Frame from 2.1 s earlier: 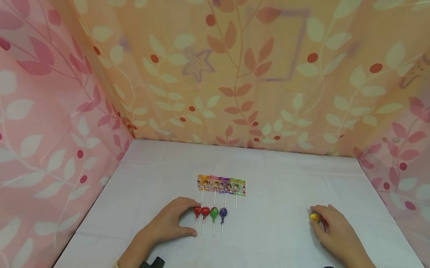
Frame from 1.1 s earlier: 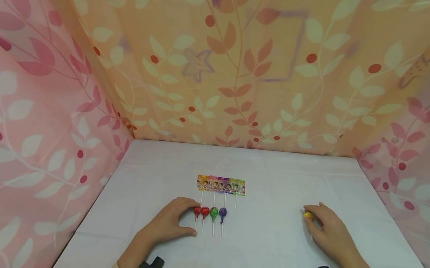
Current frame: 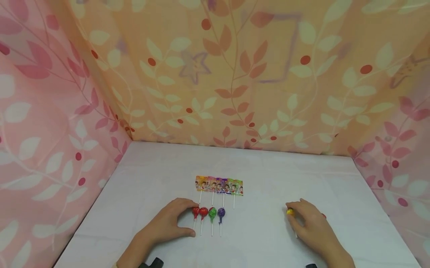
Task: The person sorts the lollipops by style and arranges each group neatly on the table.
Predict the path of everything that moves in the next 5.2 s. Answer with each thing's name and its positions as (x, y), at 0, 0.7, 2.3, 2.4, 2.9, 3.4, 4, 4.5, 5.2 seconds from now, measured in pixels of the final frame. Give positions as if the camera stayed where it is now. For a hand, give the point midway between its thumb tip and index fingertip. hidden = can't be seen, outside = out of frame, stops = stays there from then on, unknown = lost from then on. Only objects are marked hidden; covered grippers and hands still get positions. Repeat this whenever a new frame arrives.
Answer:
yellow round lollipop: (291, 214) (274, 211) (237, 212) (235, 213) (229, 212) stops
right hand: (288, 213) (272, 211) (234, 212) (232, 212) (226, 210) stops

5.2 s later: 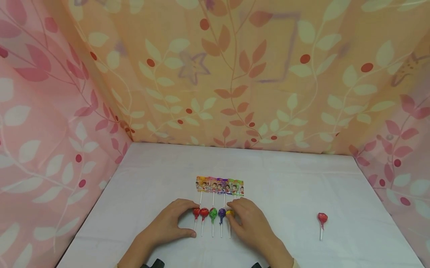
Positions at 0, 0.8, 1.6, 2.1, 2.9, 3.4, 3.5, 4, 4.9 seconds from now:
right hand: (226, 213) (243, 215) (264, 216) (282, 217) (309, 224) (317, 230) (317, 230) (317, 231) (312, 227)

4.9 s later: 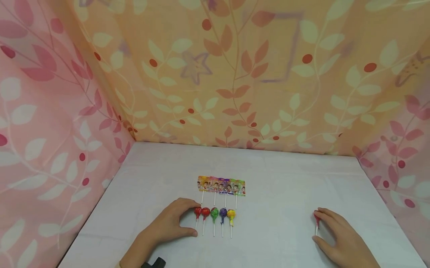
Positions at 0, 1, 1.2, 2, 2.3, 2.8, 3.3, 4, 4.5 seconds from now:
red round lollipop: (317, 220) (294, 210) (289, 209) (261, 211) (251, 214) (241, 217) (239, 218) (240, 218) hidden
right hand: (314, 228) (292, 217) (287, 216) (259, 220) (250, 222) (239, 225) stops

